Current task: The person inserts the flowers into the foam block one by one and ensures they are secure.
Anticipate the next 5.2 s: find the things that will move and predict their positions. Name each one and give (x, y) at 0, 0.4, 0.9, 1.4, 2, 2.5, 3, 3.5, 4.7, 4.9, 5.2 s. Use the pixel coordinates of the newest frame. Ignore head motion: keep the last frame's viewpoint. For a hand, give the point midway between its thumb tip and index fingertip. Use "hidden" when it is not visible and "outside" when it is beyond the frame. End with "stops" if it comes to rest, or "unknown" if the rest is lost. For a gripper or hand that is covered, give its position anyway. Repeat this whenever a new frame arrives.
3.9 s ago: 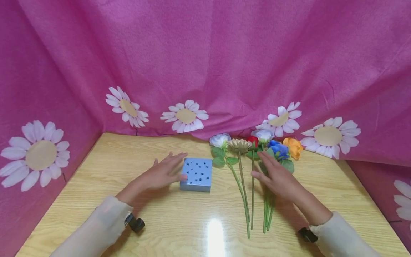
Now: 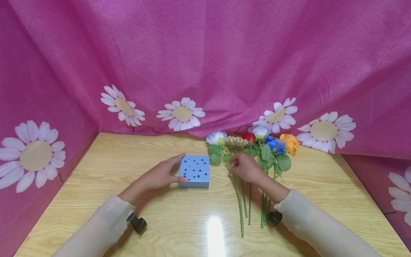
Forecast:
pale lavender rose with leafy stem: (227, 163) (227, 163) (227, 162) (227, 161) (226, 163) (226, 163) (230, 153) (230, 141) (219, 116) (214, 113) (209, 107)
right hand: (231, 164) (230, 164) (229, 161) (229, 165) (227, 175) (229, 176) (232, 174) (231, 163) (217, 143) (213, 140) (208, 135)

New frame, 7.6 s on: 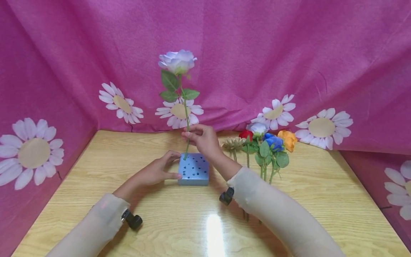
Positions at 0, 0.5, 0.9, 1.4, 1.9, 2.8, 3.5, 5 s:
right hand: (188, 131) (187, 135) (186, 138) (186, 140) (187, 140) (195, 140) (212, 141) (239, 156)

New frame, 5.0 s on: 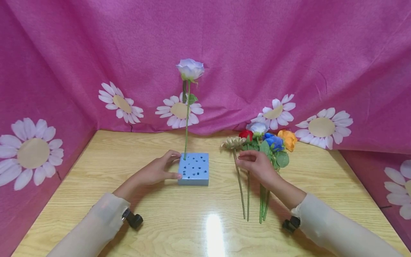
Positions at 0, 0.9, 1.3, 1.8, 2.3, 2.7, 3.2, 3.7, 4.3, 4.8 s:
cream gerbera daisy: (237, 166) (237, 166) (236, 165) (236, 161) (234, 156) (230, 150) (225, 141) (221, 129) (211, 116) (203, 113)
right hand: (239, 156) (238, 164) (237, 164) (237, 161) (235, 157) (232, 152) (226, 143) (222, 132) (212, 121) (205, 118)

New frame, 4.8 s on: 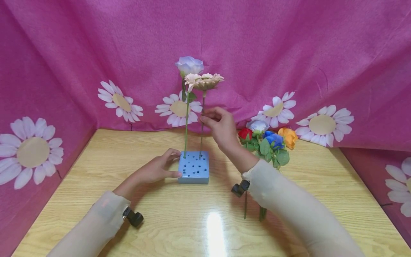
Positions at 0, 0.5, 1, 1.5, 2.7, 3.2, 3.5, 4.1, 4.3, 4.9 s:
cream gerbera daisy: (203, 111) (198, 112) (196, 116) (195, 116) (196, 120) stops
right hand: (204, 116) (200, 117) (198, 119) (196, 121) (197, 125) (197, 125) (199, 125) (212, 127) (216, 129) (225, 134)

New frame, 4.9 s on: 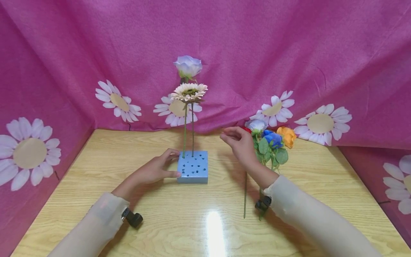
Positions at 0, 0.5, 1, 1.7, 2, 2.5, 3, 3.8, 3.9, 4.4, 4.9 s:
red rose: (246, 159) (246, 159) (246, 159) (246, 159) (246, 159) (245, 160) (243, 158) (240, 152) (240, 150) (239, 139) (239, 126)
right hand: (224, 133) (233, 140) (242, 148) (248, 159) (247, 161) (246, 162) (243, 160) (240, 160) (240, 158) (238, 150) (235, 138)

